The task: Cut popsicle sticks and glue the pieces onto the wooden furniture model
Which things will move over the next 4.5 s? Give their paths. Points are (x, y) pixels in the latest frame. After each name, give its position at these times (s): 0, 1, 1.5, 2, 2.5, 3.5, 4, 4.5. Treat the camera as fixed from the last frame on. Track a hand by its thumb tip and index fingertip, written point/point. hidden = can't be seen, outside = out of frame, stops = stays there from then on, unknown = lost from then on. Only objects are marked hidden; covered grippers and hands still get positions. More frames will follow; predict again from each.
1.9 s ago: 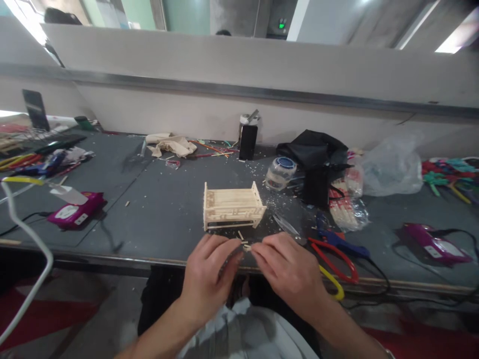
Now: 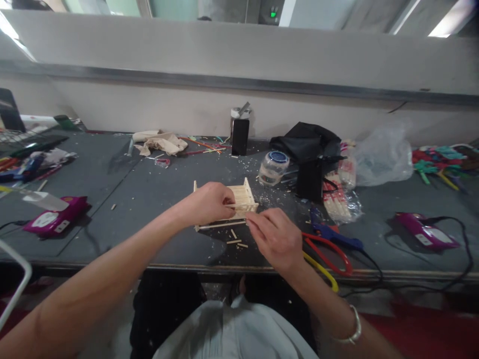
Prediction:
red and yellow handled scissors: (308, 247) (298, 241) (301, 291) (289, 299) (290, 298) (291, 289) (285, 293) (288, 296)
small wooden stick piece: (234, 206) (236, 256) (252, 258) (259, 273) (259, 276) (256, 267) (251, 269) (251, 270)
left hand: (230, 211)/(228, 216) (241, 257)/(241, 256) (255, 260)/(256, 264) (262, 277)/(262, 276) (261, 284)/(261, 284) (257, 271)/(258, 273) (258, 274)/(254, 270) (261, 279)/(255, 275)
right hand: (251, 221)/(245, 215) (307, 259)/(303, 240) (298, 303)/(285, 267) (290, 308)/(270, 279) (302, 313)/(270, 281) (292, 298)/(274, 273) (291, 302)/(269, 273) (298, 305)/(273, 282)

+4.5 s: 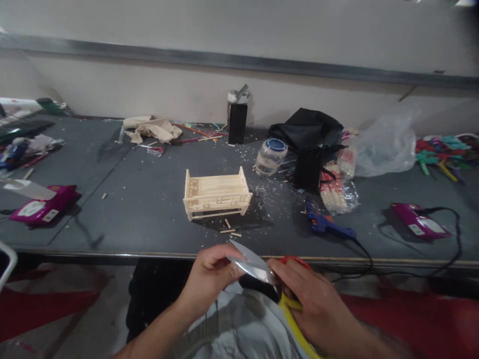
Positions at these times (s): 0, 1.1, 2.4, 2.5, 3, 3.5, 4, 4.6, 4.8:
red and yellow handled scissors: (278, 284) (300, 236) (300, 236) (300, 236) (300, 236) (297, 235) (291, 279) (282, 277) (279, 275)
small wooden stick piece: (241, 260) (241, 246) (225, 197) (225, 197) (235, 211) (242, 263) (246, 243) (252, 255) (250, 255)
left hand: (250, 268)/(246, 264) (242, 244)/(243, 229) (221, 199)/(219, 203) (220, 199)/(219, 203) (228, 210)/(230, 204) (243, 261)/(244, 267) (251, 244)/(253, 249) (257, 260)/(252, 258) (255, 260)/(251, 259)
right hand: (287, 292)/(264, 270) (251, 244)/(245, 246) (244, 204)/(241, 203) (245, 204)/(242, 203) (242, 215)/(239, 217) (307, 250)/(303, 228) (286, 288)/(281, 264) (288, 288)/(269, 267) (293, 286)/(267, 265)

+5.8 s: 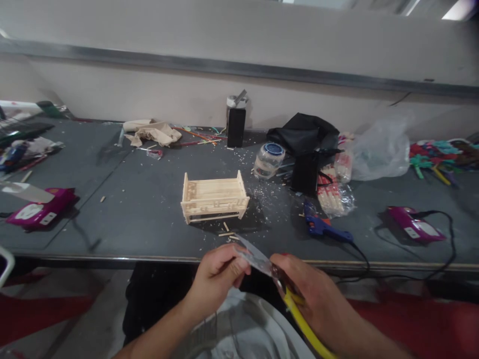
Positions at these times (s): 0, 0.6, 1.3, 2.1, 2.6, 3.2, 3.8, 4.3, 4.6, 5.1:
red and yellow handled scissors: (280, 282) (276, 284) (290, 264) (280, 234) stops
blue hot glue gun: (322, 226) (322, 226) (322, 226) (322, 226) (333, 253) (306, 261) (307, 261) (306, 261) (324, 271) (304, 284)
small wooden stick piece: (242, 254) (244, 271) (253, 266) (240, 239) (240, 236) (241, 240) (241, 242) (241, 241) (238, 236) (237, 234)
left hand: (251, 260)/(250, 275) (251, 270)/(254, 287) (252, 267)/(254, 272) (243, 243)/(244, 244) (243, 243)/(244, 239) (241, 245)/(246, 241) (241, 244)/(246, 241) (242, 244)/(246, 242) (242, 241)/(241, 239) (237, 233)/(240, 232)
right hand: (287, 291)/(267, 273) (298, 295)/(265, 271) (297, 268)/(280, 252) (328, 229)/(321, 210) (317, 259)/(303, 259) (299, 273)/(287, 281) (297, 275)/(289, 276) (299, 276)/(291, 279) (316, 284)/(294, 281) (293, 304)/(282, 275)

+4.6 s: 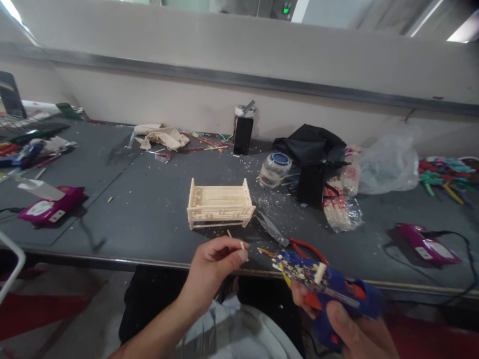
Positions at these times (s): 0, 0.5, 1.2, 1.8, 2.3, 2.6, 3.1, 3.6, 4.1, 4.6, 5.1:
blue hot glue gun: (333, 289) (313, 302) (313, 303) (314, 297) (320, 245) (316, 244) stops
small wooden stick piece: (243, 245) (242, 243) (242, 244) (243, 245) (237, 245) (239, 238) (236, 234) (236, 213) (234, 211) stops
left hand: (248, 251)/(246, 249) (242, 242)/(246, 242) (241, 242)/(244, 245) (239, 241)/(242, 244) (235, 246)/(231, 246) (237, 241)/(235, 238) (234, 239)/(233, 235) (217, 216)/(221, 199) (223, 214)/(228, 212) (225, 209)/(224, 215) (225, 209)/(225, 215)
right hand: (323, 302)/(299, 297) (300, 322)/(288, 290) (297, 322)/(292, 285) (299, 312)/(299, 283) (322, 248)/(321, 235) (258, 262)/(249, 252) (241, 236)/(238, 236) (243, 217)/(239, 217) (241, 216)/(238, 216) (240, 215)/(237, 215) (246, 216)/(244, 200)

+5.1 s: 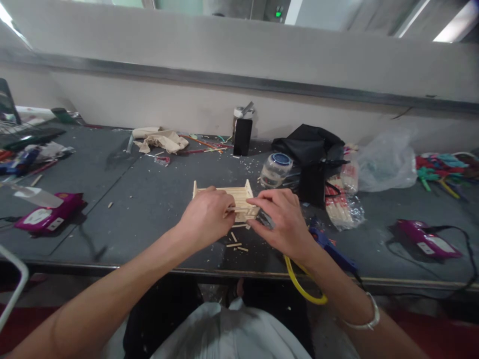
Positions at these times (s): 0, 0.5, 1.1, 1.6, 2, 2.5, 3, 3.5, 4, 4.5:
right hand: (251, 217)/(248, 202) (245, 212)/(245, 212) (246, 215)/(244, 212) (244, 213)/(242, 214) (243, 213)/(242, 213) (244, 213)/(242, 213) (245, 216)/(241, 215) (244, 212)/(243, 217) (245, 212)/(247, 219) (245, 214)/(248, 220)

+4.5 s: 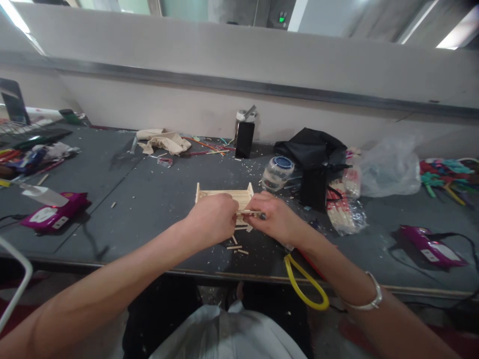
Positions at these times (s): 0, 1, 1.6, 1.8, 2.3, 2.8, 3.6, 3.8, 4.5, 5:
blue hot glue gun: (326, 238) (326, 238) hidden hidden hidden hidden hidden hidden (328, 253) (335, 244)
left hand: (231, 215)/(228, 221) (231, 213)/(227, 220) (230, 214)/(227, 219) (231, 215)/(229, 219) (230, 216)/(230, 221) (234, 212)/(241, 208) (236, 241)/(236, 245) (223, 256)/(231, 263) (242, 220)/(247, 210) (244, 214)/(246, 219)
right hand: (246, 216)/(249, 222) (245, 217)/(250, 222) (251, 219)/(247, 213) (251, 217)/(249, 217) (248, 217)/(247, 217) (245, 217)/(246, 217) (248, 220)/(244, 212) (259, 223)/(254, 203) (334, 264)/(332, 249) (341, 252)/(336, 239)

